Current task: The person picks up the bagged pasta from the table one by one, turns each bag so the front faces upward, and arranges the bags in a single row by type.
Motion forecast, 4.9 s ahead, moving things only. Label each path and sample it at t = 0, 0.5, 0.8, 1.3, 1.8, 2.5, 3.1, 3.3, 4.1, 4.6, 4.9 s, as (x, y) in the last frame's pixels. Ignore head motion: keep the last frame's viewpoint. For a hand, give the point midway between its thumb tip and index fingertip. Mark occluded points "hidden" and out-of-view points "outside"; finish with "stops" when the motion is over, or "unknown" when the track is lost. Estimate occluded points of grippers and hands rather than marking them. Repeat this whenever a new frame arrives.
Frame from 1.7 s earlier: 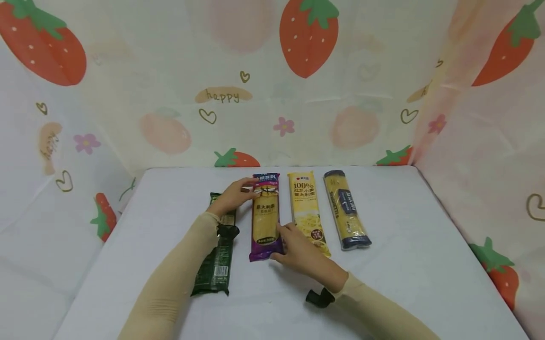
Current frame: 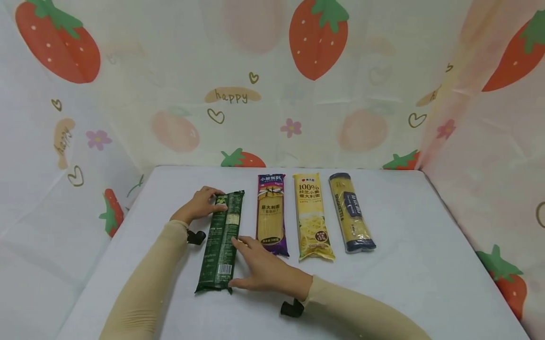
green pasta bag with red label: (221, 240) (221, 240) (222, 240) (221, 240) (222, 243) (224, 243) (230, 237) (231, 234) (233, 225) (236, 220) (237, 217)
left hand: (226, 198) (226, 199) (226, 198) (227, 199) (226, 200) (225, 199) (227, 193) (226, 188) (225, 189) (226, 185) (227, 185)
right hand: (230, 254) (225, 259) (223, 259) (221, 259) (222, 257) (227, 257) (237, 250) (238, 247) (239, 238) (241, 230) (242, 227)

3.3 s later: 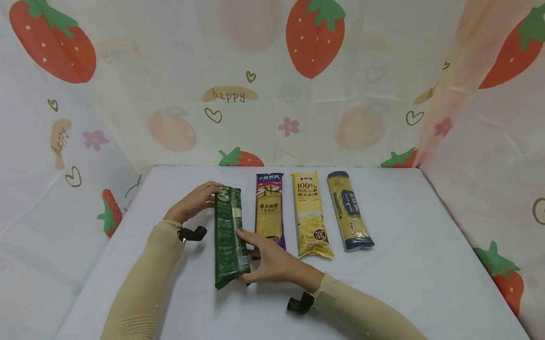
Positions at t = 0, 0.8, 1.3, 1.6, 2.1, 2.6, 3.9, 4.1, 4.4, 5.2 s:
green pasta bag with red label: (229, 233) (231, 224) (234, 219) (235, 216) (236, 215) (236, 216) (233, 216) (231, 214) stops
left hand: (224, 187) (223, 189) (225, 184) (225, 184) (224, 184) (223, 183) (217, 178) (218, 175) (222, 175) (224, 177)
right hand: (237, 246) (237, 238) (239, 229) (240, 226) (240, 225) (243, 227) (243, 231) (238, 229) (235, 227) (230, 227)

